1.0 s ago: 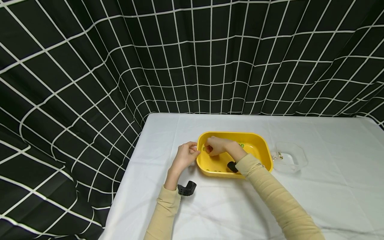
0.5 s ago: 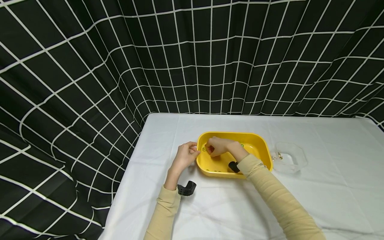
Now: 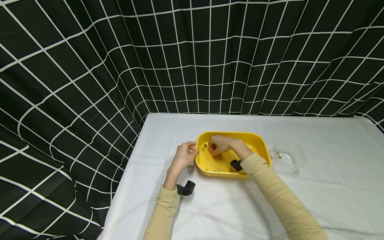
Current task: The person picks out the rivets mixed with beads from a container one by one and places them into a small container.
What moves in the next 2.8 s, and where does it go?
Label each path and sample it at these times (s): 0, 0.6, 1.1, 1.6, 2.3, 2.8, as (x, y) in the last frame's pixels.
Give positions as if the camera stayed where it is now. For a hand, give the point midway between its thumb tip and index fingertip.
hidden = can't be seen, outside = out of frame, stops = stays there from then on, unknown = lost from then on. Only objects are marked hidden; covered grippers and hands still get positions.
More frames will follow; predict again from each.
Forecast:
small metal rivet: (209, 147) (218, 145) (228, 143) (237, 142) (248, 140) (257, 140)
right hand: (217, 154) (225, 152) (235, 150) (243, 148) (254, 146) (263, 145)

